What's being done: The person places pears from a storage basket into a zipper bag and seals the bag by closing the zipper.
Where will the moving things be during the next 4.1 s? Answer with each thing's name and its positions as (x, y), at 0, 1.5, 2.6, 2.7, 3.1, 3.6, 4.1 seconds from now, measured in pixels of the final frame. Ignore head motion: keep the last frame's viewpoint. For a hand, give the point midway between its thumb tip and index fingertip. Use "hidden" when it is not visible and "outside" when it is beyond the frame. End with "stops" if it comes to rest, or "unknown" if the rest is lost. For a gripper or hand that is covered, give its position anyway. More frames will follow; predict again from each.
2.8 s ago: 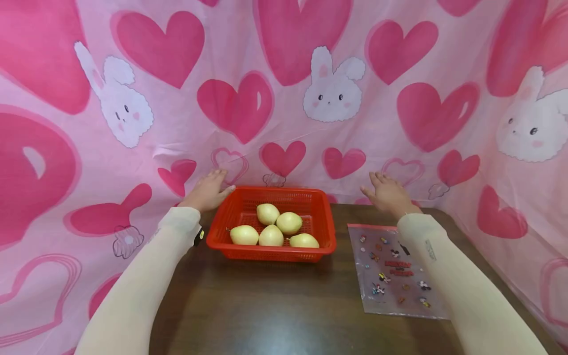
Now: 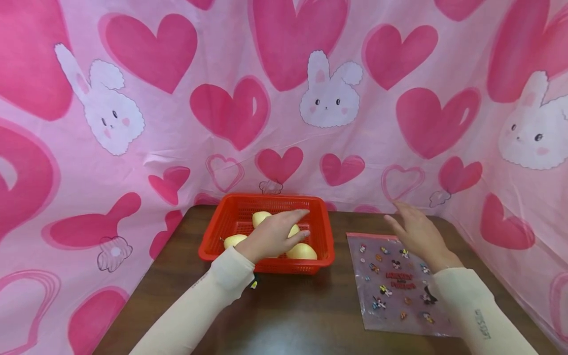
left hand: (309, 226) (345, 258) (364, 281) (366, 282) (369, 286) (371, 287) (373, 293)
right hand: (393, 211) (416, 221) (423, 229) (424, 230) unknown

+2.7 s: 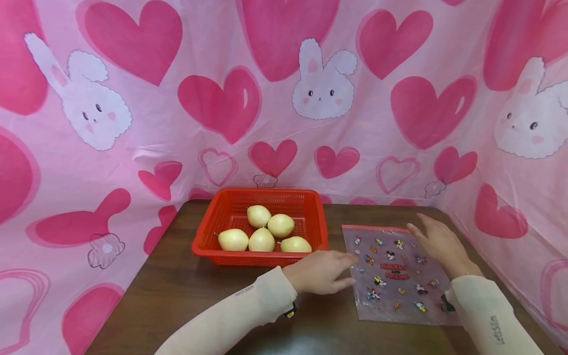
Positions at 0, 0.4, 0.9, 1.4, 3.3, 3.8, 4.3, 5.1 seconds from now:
left hand: (359, 275) (363, 279) (364, 279) (366, 286) (363, 274) (364, 268) (364, 262) (358, 256)

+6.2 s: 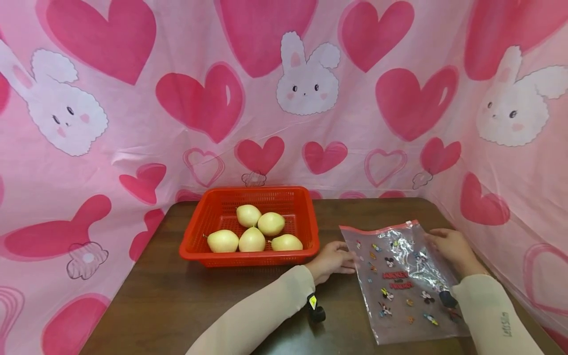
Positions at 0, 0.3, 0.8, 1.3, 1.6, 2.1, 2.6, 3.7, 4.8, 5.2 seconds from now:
clear cartoon-printed zipper bag: (397, 279) (402, 282) (404, 280) (396, 284) (394, 284) (394, 279) (392, 271) (384, 234) (384, 241) (386, 243)
left hand: (358, 254) (361, 257) (360, 256) (362, 250) (359, 248) (356, 238) (355, 230) (340, 196) (339, 189) (339, 190)
right hand: (432, 235) (433, 232) (435, 227) (430, 231) (426, 233) (431, 228) (438, 221) (454, 205) (457, 236) (461, 236)

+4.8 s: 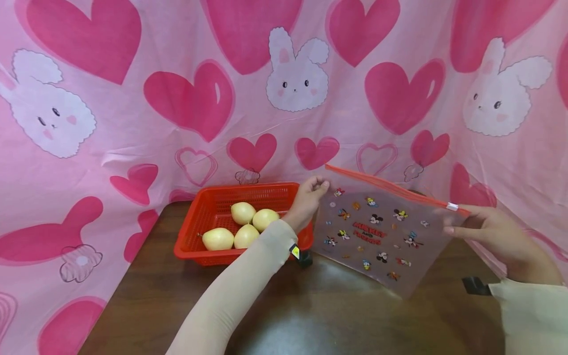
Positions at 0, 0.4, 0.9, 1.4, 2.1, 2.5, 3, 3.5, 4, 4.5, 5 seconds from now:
clear cartoon-printed zipper bag: (376, 232) (377, 233) (376, 234) (378, 238) (370, 251) (372, 254) (379, 251) (386, 246) (383, 237) (372, 234) (373, 241)
left hand: (331, 183) (332, 184) (329, 182) (331, 181) (335, 184) (337, 183) (354, 188) (377, 190) (367, 200) (359, 201) (349, 202)
right hand: (446, 224) (449, 224) (437, 191) (416, 195) (402, 216) (403, 216) (401, 202) (395, 187) (398, 185) (404, 181) (410, 186)

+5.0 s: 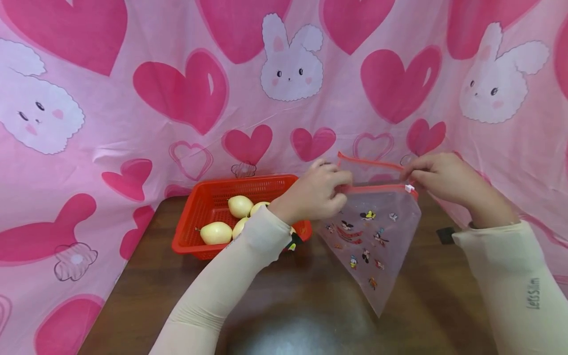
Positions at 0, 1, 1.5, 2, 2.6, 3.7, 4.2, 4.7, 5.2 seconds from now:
clear cartoon-printed zipper bag: (371, 232) (372, 231) (374, 208) (371, 212) (363, 218) (353, 216) stops
left hand: (347, 193) (329, 183) (330, 189) (330, 199) (322, 203) (317, 189) (315, 191) (315, 195) (310, 203)
right hand: (407, 176) (426, 170) (422, 169) (404, 180) (387, 178) (380, 180) (372, 180) stops

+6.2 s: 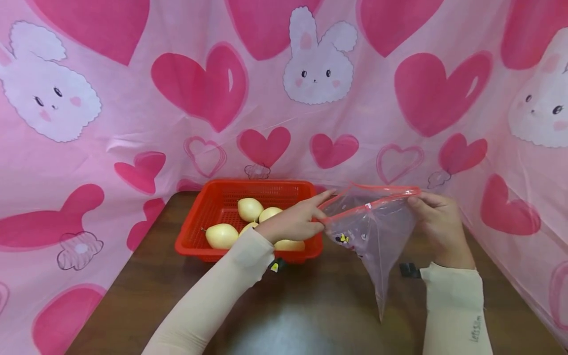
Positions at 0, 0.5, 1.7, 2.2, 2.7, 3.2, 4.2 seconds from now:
clear cartoon-printed zipper bag: (374, 238) (378, 242) (380, 250) (376, 252) (382, 251) (382, 245) (374, 243)
left hand: (331, 231) (347, 249) (350, 276) (341, 272) (345, 251) (338, 223) (312, 211)
right hand: (409, 197) (396, 202) (400, 203) (397, 206) (407, 203) (413, 200) (400, 199)

